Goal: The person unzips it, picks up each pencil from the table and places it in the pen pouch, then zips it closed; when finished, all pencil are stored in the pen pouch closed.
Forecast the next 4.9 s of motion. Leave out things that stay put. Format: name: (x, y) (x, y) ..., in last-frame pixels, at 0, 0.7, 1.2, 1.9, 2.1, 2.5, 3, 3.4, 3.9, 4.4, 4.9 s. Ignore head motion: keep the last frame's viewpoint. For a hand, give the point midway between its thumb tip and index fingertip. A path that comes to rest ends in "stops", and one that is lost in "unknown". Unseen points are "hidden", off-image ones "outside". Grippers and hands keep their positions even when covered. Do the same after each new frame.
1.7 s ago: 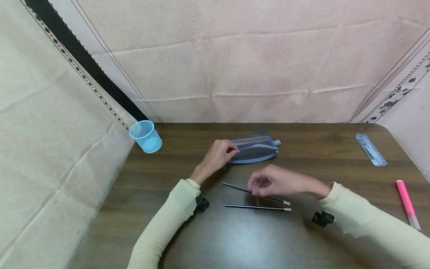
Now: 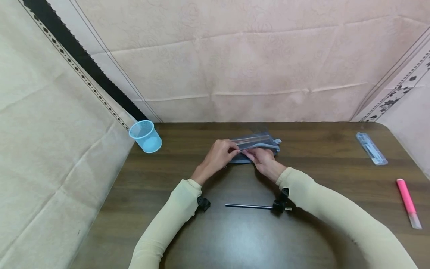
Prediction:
dark pencil with white eraser: (258, 207) (258, 207) (258, 207) (257, 205) (257, 205) (257, 201) (257, 184) (253, 165) (247, 152) hidden hidden
right hand: (248, 147) (247, 152) (244, 197) (254, 207) (254, 207) (254, 200) (253, 178) (254, 160) (252, 148) (246, 147) (234, 169)

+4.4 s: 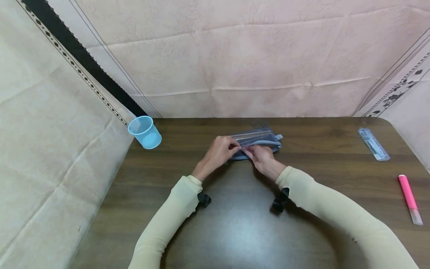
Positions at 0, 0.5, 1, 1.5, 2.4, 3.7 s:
blue mesh zip pen pouch: (253, 143) (252, 143) (250, 144) (249, 143) (250, 145) (245, 143)
left hand: (239, 148) (237, 149) (221, 150) (222, 156) (222, 158) (220, 155)
right hand: (247, 144) (235, 166) (225, 168) (224, 167) (221, 174) (261, 141)

